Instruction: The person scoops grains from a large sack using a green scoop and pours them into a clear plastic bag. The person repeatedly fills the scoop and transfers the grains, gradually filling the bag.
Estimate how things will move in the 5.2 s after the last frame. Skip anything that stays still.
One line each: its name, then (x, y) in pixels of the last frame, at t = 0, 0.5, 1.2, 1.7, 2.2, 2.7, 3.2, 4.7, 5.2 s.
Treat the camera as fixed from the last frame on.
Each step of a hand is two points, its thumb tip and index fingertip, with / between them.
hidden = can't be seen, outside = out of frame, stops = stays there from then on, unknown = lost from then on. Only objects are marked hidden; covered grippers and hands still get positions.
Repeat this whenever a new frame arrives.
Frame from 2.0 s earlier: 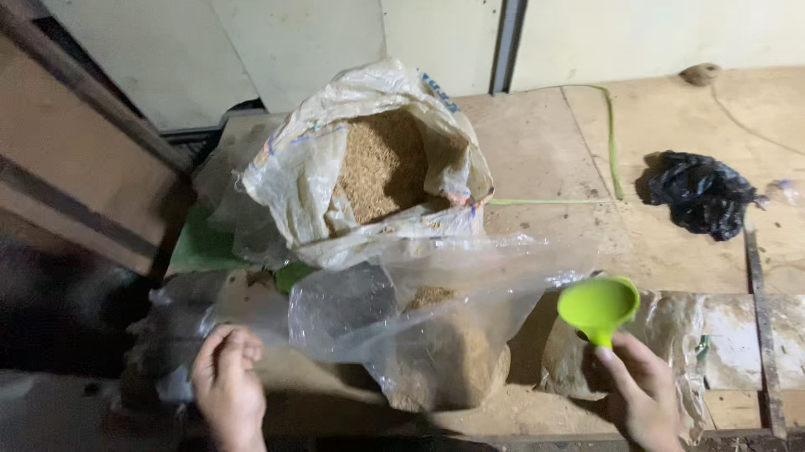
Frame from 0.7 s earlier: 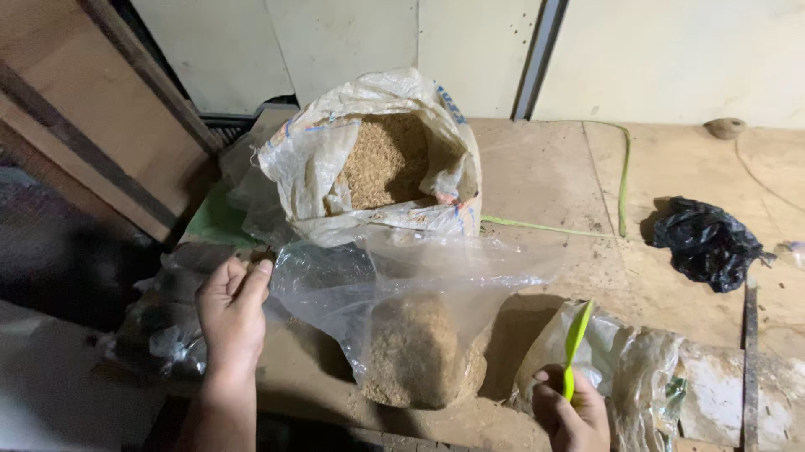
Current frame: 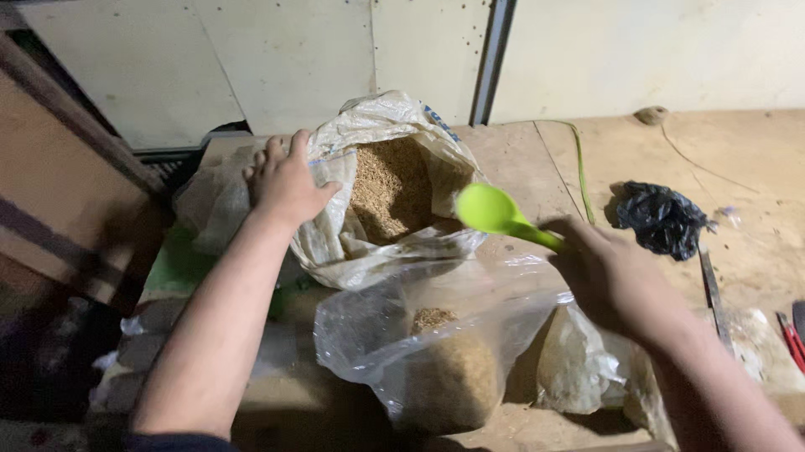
green plastic scoop: (496, 213) (407, 225) (393, 191) (391, 168) (391, 158) (408, 168) (451, 236) (556, 307) (566, 224)
clear plastic bag of grain: (434, 345) (434, 345) (434, 345) (434, 345) (434, 345) (441, 357) (451, 358) (448, 346) (431, 357)
large white woven sack of grain: (387, 191) (374, 200) (408, 204) (404, 203) (380, 192) stops
left hand: (334, 187)/(302, 133) (315, 120)/(307, 117) (342, 197)/(336, 173) (341, 189)/(332, 180) (345, 182)/(305, 136) (408, 334)/(416, 317) (403, 306)/(404, 262) (344, 306)/(330, 315) (342, 301)/(317, 317)
right hand: (555, 257)/(542, 226) (421, 227)/(432, 228) (415, 198)/(404, 185) (406, 191)/(402, 173) (414, 186)/(411, 166) (443, 189)/(440, 179) (504, 253)/(490, 241) (598, 336)/(607, 323) (618, 288)/(619, 251)

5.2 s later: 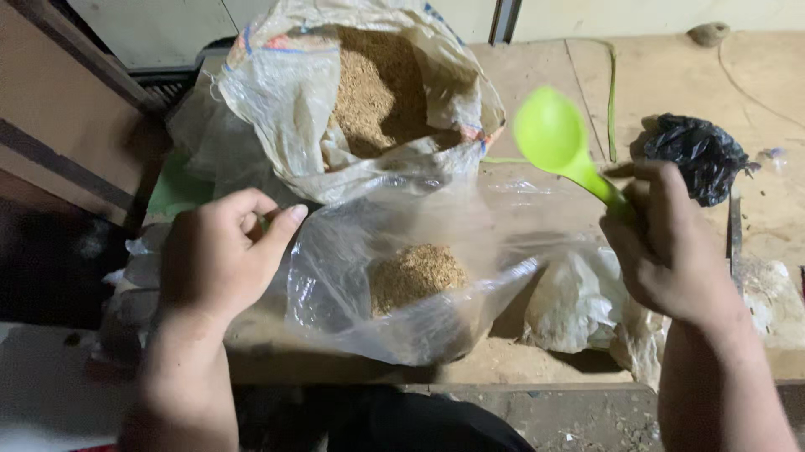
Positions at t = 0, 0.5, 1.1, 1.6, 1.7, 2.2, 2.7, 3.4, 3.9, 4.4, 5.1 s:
green plastic scoop: (557, 141) (389, 168) (364, 138) (347, 118) (350, 103) (386, 79) (419, 99) (503, 173) (648, 264) (515, 187) (571, 150)
clear plastic bag of grain: (413, 276) (413, 276) (413, 276) (413, 276) (413, 276) (426, 283) (421, 277) (408, 269) (405, 272) (426, 265) (419, 267)
large white woven sack of grain: (362, 98) (362, 98) (356, 105) (346, 108) (356, 110) stops
left hand: (299, 214)/(274, 230) (295, 184)/(269, 163) (327, 183)/(289, 133) (296, 175)/(245, 124) (282, 178)/(221, 122) (386, 222)/(383, 202) (374, 182)/(368, 190) (350, 180)/(342, 166) (208, 293)/(225, 308) (285, 290)/(296, 275) (242, 269)/(237, 266)
right hand: (606, 216)/(614, 173) (433, 152)/(409, 161) (396, 142)/(386, 128) (370, 123)/(373, 117) (376, 115)/(377, 108) (420, 98)/(418, 85) (470, 116)/(462, 105) (582, 216)/(579, 185) (612, 312)/(616, 282) (556, 211)/(551, 199) (597, 198)/(594, 198)

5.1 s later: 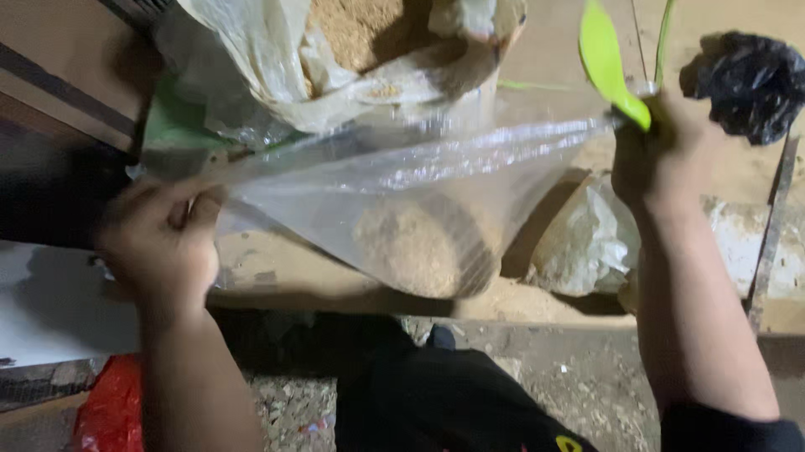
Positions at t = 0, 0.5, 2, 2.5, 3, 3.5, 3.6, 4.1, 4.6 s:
green plastic scoop: (606, 63) (637, 29) hidden (361, 4) outside outside outside (409, 102) (645, 155)
clear plastic bag of grain: (415, 201) (407, 213) (407, 213) (407, 213) (407, 213) (412, 199) (412, 198) (399, 186) (422, 219)
large white woven sack of grain: (352, 44) (352, 44) (370, 12) outside outside stops
left hand: (217, 196)/(209, 192) (216, 245)/(200, 189) (326, 110)/(299, 53) (282, 96)/(266, 37) (289, 161)/(306, 152) (321, 120)/(332, 99) (320, 117)/(335, 89) (312, 115)/(324, 86) (185, 199)/(206, 193)
right hand: (629, 125)/(625, 125) (672, 114)/(683, 74) (385, 23)/(391, 21) (375, 14)/(384, 7) outside outside outside (515, 139)/(473, 115) (610, 227)/(619, 220)

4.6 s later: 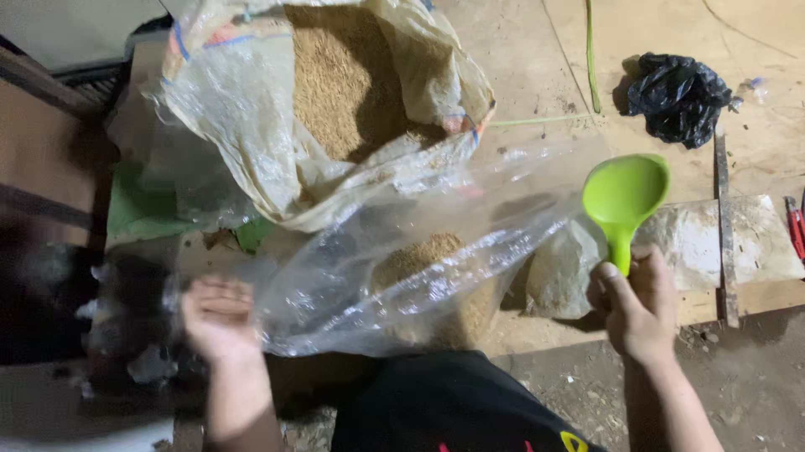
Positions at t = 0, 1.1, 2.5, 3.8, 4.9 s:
green plastic scoop: (624, 201) (519, 160) (507, 174) (353, 130) (330, 39)
clear plastic bag of grain: (421, 270) (400, 254) (424, 275) (334, 258) (334, 258)
large white woven sack of grain: (330, 98) (330, 98) (330, 98) (333, 86) (288, 75)
left hand: (187, 297)/(208, 287) (345, 316)/(338, 316) (304, 258)/(310, 260) (345, 210)/(342, 177) (274, 214)/(249, 159)
right hand: (607, 267)/(613, 259) (508, 229)/(513, 229) (541, 229)/(554, 216) (368, 130)/(363, 119) (365, 73)/(367, 72)

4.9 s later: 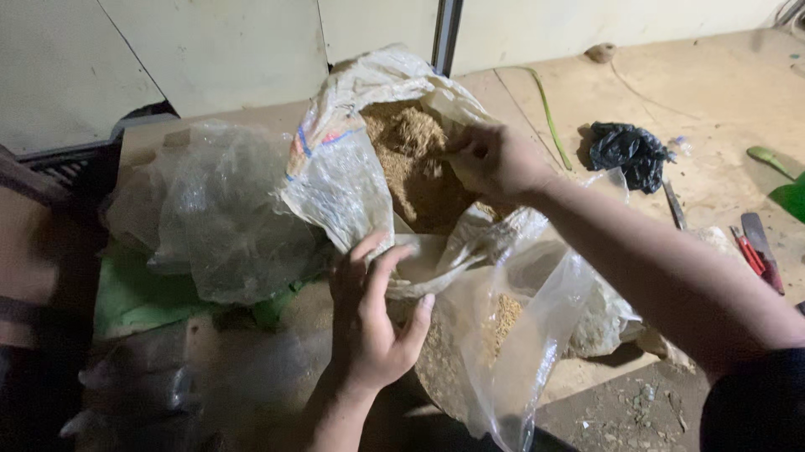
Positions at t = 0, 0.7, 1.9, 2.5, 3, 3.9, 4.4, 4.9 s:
green plastic scoop: (420, 136) (528, 173) (616, 271) (635, 237) (634, 144) (480, 213) (466, 227) (447, 221)
clear plastic bag of grain: (503, 333) (529, 331) (493, 319) (501, 319) (505, 342) stops
large white woven sack of grain: (402, 169) (412, 169) (412, 169) (412, 169) (412, 169) (402, 187) (397, 196) (396, 191)
left hand: (429, 298)/(404, 248) (478, 262)/(472, 267) (359, 429)/(385, 437) (398, 421)/(402, 422) (357, 362)/(355, 356) (380, 308)/(357, 278) (358, 302)/(326, 275) (368, 286)/(364, 274)
right hand: (456, 162)/(451, 160) (584, 183)/(569, 175) (636, 309)/(648, 314) (646, 283)/(643, 280) (678, 214)/(667, 174) (533, 201)/(508, 210) (497, 229)/(459, 226) (469, 228)/(462, 211)

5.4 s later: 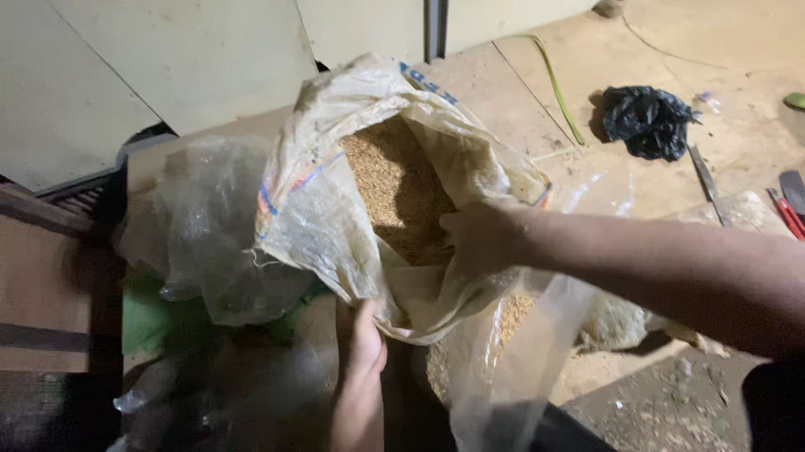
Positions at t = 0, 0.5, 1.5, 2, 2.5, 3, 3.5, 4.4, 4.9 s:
green plastic scoop: (423, 223) (409, 218) (412, 162) (465, 165) (517, 224) (602, 204) (631, 342) (665, 259) (503, 340)
clear plastic bag of grain: (509, 345) (509, 345) (509, 345) (507, 324) (495, 326) (523, 319) (460, 327) (520, 342) (449, 368)
large white woven sack of grain: (396, 198) (393, 197) (391, 176) stops
left hand: (375, 300)/(362, 274) (385, 315)/(372, 289) (488, 340)/(451, 306) (450, 282)/(450, 289) (435, 261)/(429, 257) (473, 288)/(443, 278) outside outside/(472, 438) outside/(397, 446)
right hand: (453, 280)/(455, 233) (436, 220)/(412, 203) (452, 180)/(448, 170) (526, 175)/(512, 167) (598, 229)/(569, 220) (682, 230)/(670, 212) (647, 352)/(651, 352) (668, 313)/(658, 301) (530, 361)/(531, 356)

